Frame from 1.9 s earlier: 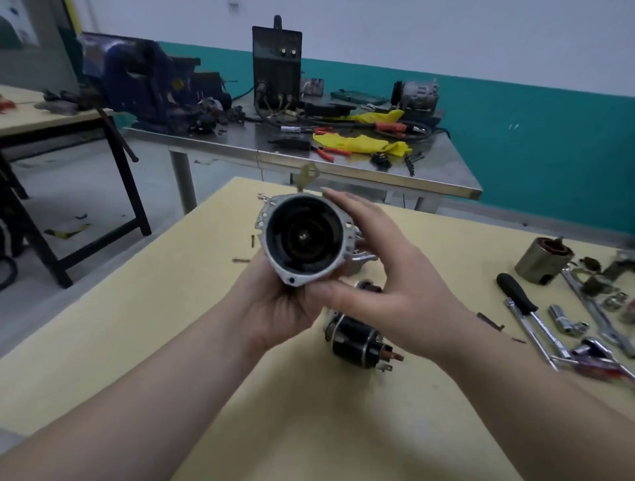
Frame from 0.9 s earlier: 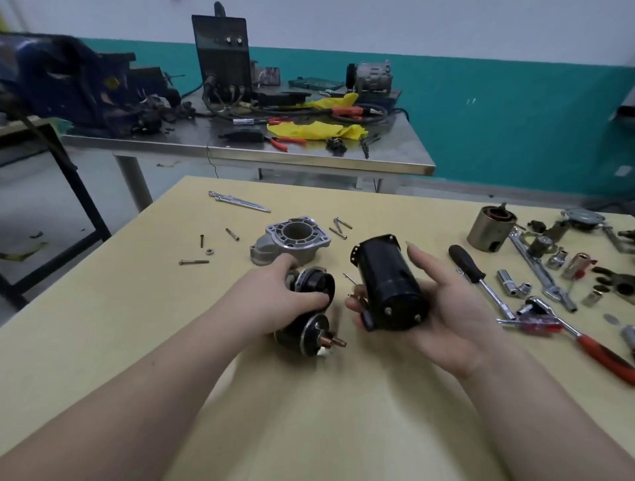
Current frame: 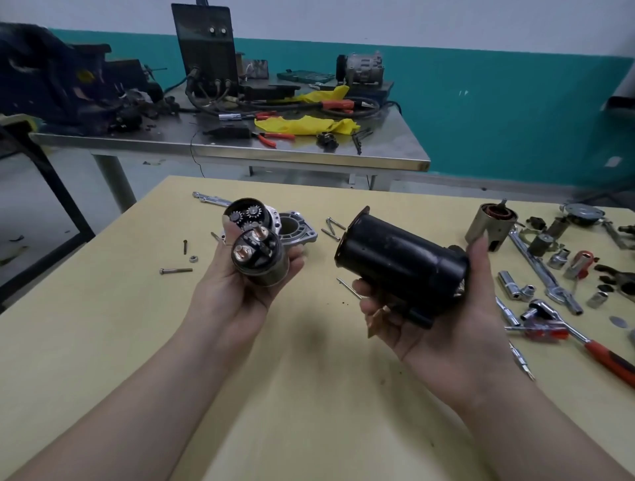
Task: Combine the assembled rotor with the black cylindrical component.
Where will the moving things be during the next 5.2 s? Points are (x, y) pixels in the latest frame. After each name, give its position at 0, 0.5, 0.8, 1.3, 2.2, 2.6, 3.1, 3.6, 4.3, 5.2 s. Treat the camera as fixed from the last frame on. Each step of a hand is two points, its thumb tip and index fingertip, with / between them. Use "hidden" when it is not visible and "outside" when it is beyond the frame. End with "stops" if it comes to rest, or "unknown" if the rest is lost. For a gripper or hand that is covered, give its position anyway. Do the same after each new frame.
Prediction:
black cylindrical motor housing: (402, 266) (380, 276) (366, 287) (361, 295) (351, 288) (355, 294) (355, 291) (366, 291) (370, 293) (336, 338)
rotor gear assembly with solenoid: (254, 241) (263, 267) (267, 272) (272, 277) (293, 303) (296, 310) (284, 304) (291, 302) (295, 304) (351, 333)
left hand: (233, 218)/(277, 226) (233, 229)/(295, 240) (218, 228)/(274, 230) (255, 248)/(291, 276) (267, 257)/(309, 256) (271, 262)/(313, 271) (272, 262)/(320, 271) (298, 277)/(322, 256) (292, 279)/(321, 264) (340, 351)/(330, 187)
right hand: (476, 236)/(375, 250) (448, 241)/(365, 249) (389, 294)/(362, 267) (386, 297)/(363, 270) (367, 283)/(370, 251) (369, 295)/(371, 273) (363, 304)/(378, 265) (368, 307)/(382, 262) (362, 322)/(392, 264) (308, 355)/(320, 293)

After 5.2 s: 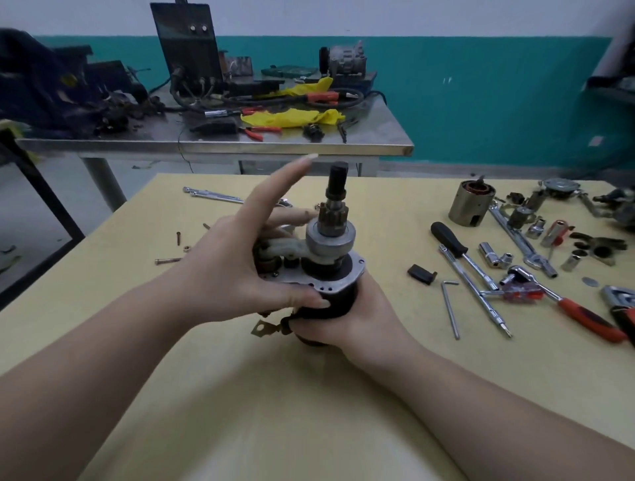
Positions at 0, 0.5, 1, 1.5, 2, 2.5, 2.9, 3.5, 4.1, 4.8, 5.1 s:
black cylindrical motor housing: (325, 307) (320, 311) (335, 324) (329, 322) (331, 321) (337, 328) (344, 329) (337, 323) (325, 322) (292, 308) (290, 306)
rotor gear assembly with solenoid: (317, 258) (299, 260) (307, 279) (309, 275) (299, 278) (304, 293) (308, 298) (300, 292) (315, 262) (286, 249) (292, 246)
left hand: (323, 305)/(307, 159) (303, 307)/(300, 206) (311, 321)/(307, 227) (311, 333)/(305, 235) (321, 334)/(315, 285) (327, 361)/(332, 292) (333, 363)/(335, 292) (325, 346)/(316, 297) (331, 313)/(339, 257) (287, 284)/(273, 233) (292, 279)/(261, 213)
right hand: (300, 324)/(308, 268) (294, 329)/(303, 269) (299, 326)/(308, 269) (345, 263)/(356, 302) (351, 322)/(328, 270) (287, 344)/(301, 277) (294, 336)/(306, 275) (318, 330)/(312, 266) (345, 254)/(360, 285) (320, 250)/(331, 268) (278, 230)/(265, 191)

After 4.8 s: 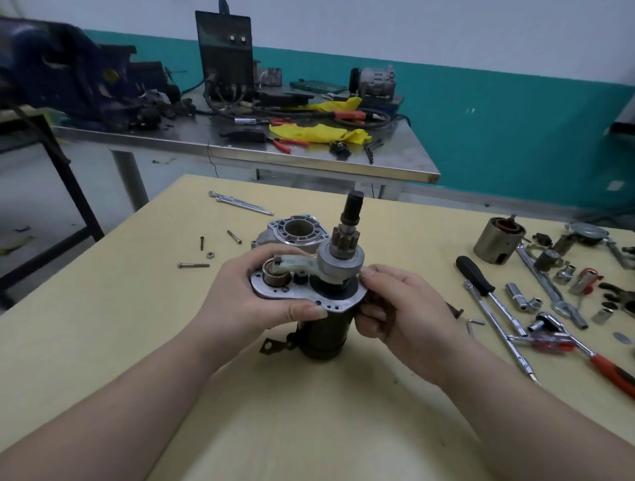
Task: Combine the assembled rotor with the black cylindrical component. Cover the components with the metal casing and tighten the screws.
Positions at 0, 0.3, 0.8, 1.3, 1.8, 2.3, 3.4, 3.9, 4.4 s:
black cylindrical motor housing: (322, 335) (321, 333) (318, 335) (334, 341) (328, 337) stops
rotor gear assembly with solenoid: (322, 273) (329, 271) (331, 271) (338, 277) (330, 276) (360, 236) (371, 239) (375, 238) (379, 237)
silver metal casing: (293, 233) (293, 233) (310, 168) (360, 213) (321, 215) (315, 265) (347, 265) stops
long screw: (193, 265) (193, 265) (193, 265) (193, 265) (193, 265) (193, 265) (193, 265) (231, 204) (278, 128)
left hand: (323, 311)/(312, 256) (326, 306)/(299, 233) (326, 311)/(298, 236) (357, 316)/(287, 209) (348, 314)/(307, 224) (336, 316)/(299, 227) (341, 304)/(324, 260) unknown
right hand: (355, 277)/(365, 297) (306, 248)/(295, 206) (288, 172)/(292, 136) (299, 149)/(322, 168) (340, 244)/(289, 161) (339, 290)/(326, 170) (212, 137)/(202, 148) unknown

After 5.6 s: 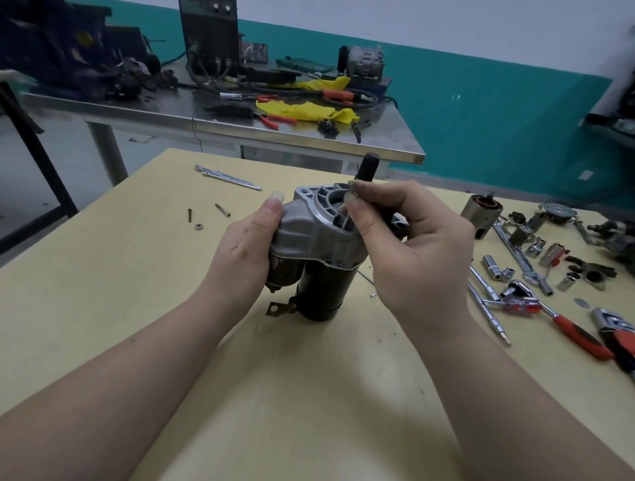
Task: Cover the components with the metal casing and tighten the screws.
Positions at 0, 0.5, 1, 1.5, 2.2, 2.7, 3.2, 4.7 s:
rotor gear assembly with solenoid: (286, 270) (288, 270) (280, 262) (284, 257) (361, 192) (364, 191) (355, 189) (355, 202)
long screw: (346, 210) (342, 223) (343, 222) (347, 217) (349, 223) (351, 218) (338, 222) hidden
left hand: (273, 188)/(302, 234) (275, 192)/(304, 238) (327, 260)/(301, 194) (338, 267)/(307, 200) (338, 269)/(306, 200) (340, 267)/(307, 200) (337, 256)/(309, 206) (343, 259)/(318, 194)
right hand: (357, 202)/(359, 186) (353, 241)/(353, 223) (348, 241)/(354, 222) (350, 235)/(361, 217) (359, 233)/(359, 223) (370, 224)/(363, 221) (360, 229)/(351, 223) (381, 161)/(375, 158)

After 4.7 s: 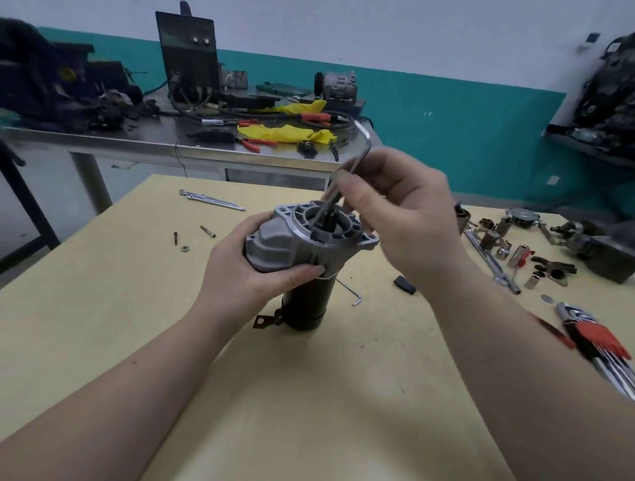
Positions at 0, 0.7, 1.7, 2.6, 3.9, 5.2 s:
large silver hex key: (347, 171) (348, 189) (337, 190) stops
right hand: (346, 182)/(340, 179) (350, 191)/(339, 182) (328, 196)/(330, 188) (338, 183)/(314, 174) (334, 192)/(318, 184) (321, 196)/(330, 187)

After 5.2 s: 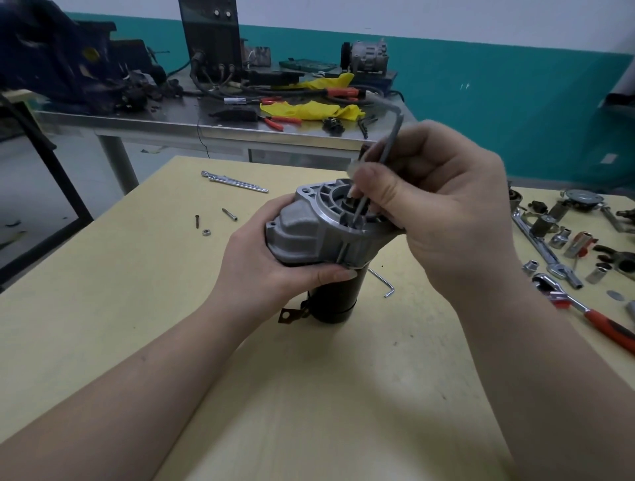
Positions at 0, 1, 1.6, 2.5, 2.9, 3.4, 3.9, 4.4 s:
rotor gear assembly with solenoid: hidden hidden (355, 196) hidden hidden hidden (360, 156) (354, 194)
large silver hex key: (378, 164) (374, 163) (371, 160) (353, 162) (363, 162) (357, 161) (367, 163) (391, 140)
left hand: (345, 271)/(314, 195) (350, 273)/(319, 193) (347, 277)/(319, 190) (343, 267)/(300, 179) (348, 275)/(307, 178) stops
right hand: (357, 170)/(367, 159) (369, 154)/(382, 85) (356, 159)/(364, 121) (326, 158)/(387, 88) (337, 151)/(382, 128) (357, 160)/(338, 160) (336, 171)/(370, 175) (384, 155)/(373, 134)

